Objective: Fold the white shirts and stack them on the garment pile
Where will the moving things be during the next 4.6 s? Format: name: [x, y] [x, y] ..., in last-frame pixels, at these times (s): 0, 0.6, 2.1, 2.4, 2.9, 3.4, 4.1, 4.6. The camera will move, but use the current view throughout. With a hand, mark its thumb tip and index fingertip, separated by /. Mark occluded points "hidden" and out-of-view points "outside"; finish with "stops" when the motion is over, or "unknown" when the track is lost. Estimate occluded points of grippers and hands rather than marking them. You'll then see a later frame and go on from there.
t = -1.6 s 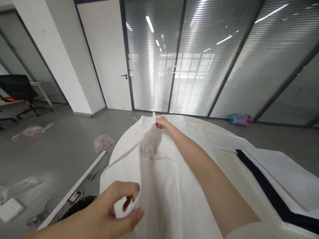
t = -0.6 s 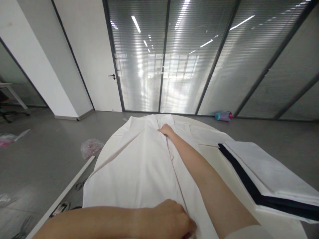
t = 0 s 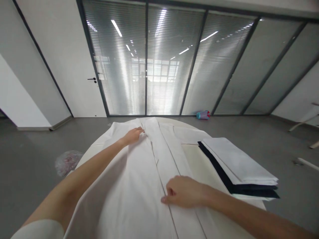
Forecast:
left hand: [138, 135]/[146, 135] [143, 139]/[148, 142] [148, 154]/[145, 161] [148, 154]/[149, 159] [147, 156]/[150, 158] [146, 162]/[149, 165] [154, 154]/[158, 153] [162, 203]/[168, 204]
right hand: [161, 196]/[172, 199] outside/[173, 238] [164, 181]/[155, 187] [149, 168]/[150, 170] [157, 160]/[155, 162] [152, 165]/[151, 167] [162, 224]/[174, 238] outside

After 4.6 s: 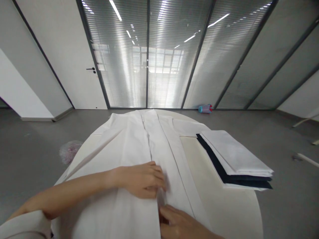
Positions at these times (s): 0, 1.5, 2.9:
left hand: [156, 189]/[161, 190] [160, 201]/[157, 204] [147, 133]/[149, 135]

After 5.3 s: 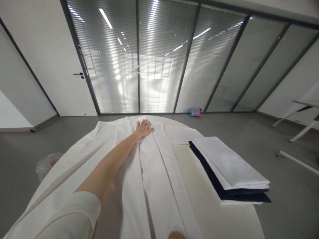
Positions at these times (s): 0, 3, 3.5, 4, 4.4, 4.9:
white shirt: [146, 171] [144, 176] [144, 176] [144, 176] [144, 176] [143, 184]
left hand: [154, 129]/[150, 122] outside outside outside outside outside

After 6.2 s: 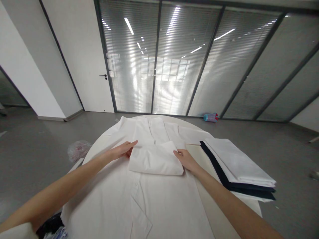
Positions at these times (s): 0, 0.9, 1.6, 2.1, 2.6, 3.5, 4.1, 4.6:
left hand: [140, 140]/[137, 152] [132, 166]/[124, 178] [132, 163]/[128, 148] [132, 170]/[133, 167] [130, 167]/[132, 166] [130, 167]/[131, 169] stops
right hand: [172, 149]/[173, 156] [177, 163]/[181, 173] [175, 162]/[176, 151] [175, 166]/[176, 160] [176, 168]/[175, 163] [176, 169]/[174, 169] stops

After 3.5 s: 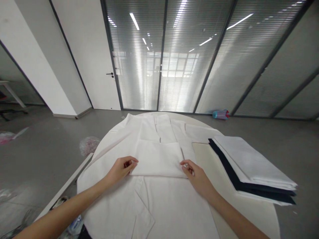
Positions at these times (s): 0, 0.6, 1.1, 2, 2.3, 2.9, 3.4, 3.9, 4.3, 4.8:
left hand: [137, 163]/[138, 164] [138, 164]/[138, 165] [138, 164]/[138, 165] [155, 158]/[154, 145] [154, 154]/[153, 145] unknown
right hand: [183, 166]/[180, 166] [182, 166]/[180, 167] [183, 168]/[181, 168] [161, 158]/[162, 147] [166, 157]/[166, 147] [165, 157]/[166, 148] [169, 119]/[171, 116] [173, 114]/[171, 117] [171, 135]/[175, 132] [171, 138]/[171, 132]

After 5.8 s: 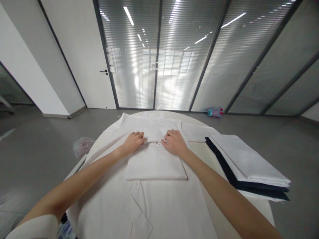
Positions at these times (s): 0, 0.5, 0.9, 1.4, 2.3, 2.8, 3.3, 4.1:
left hand: [142, 141]/[143, 142] [145, 138]/[145, 140] [150, 143]/[152, 135] [132, 160]/[132, 152] [137, 157]/[140, 154] [143, 148]/[147, 143] [136, 145]/[140, 144] [152, 140]/[156, 133]
right hand: [162, 139]/[164, 139] [151, 142]/[152, 132] [154, 145]/[155, 135] [179, 164]/[178, 160] [174, 159]/[171, 155] [168, 150]/[165, 144] [170, 145]/[167, 143] [155, 138]/[156, 131]

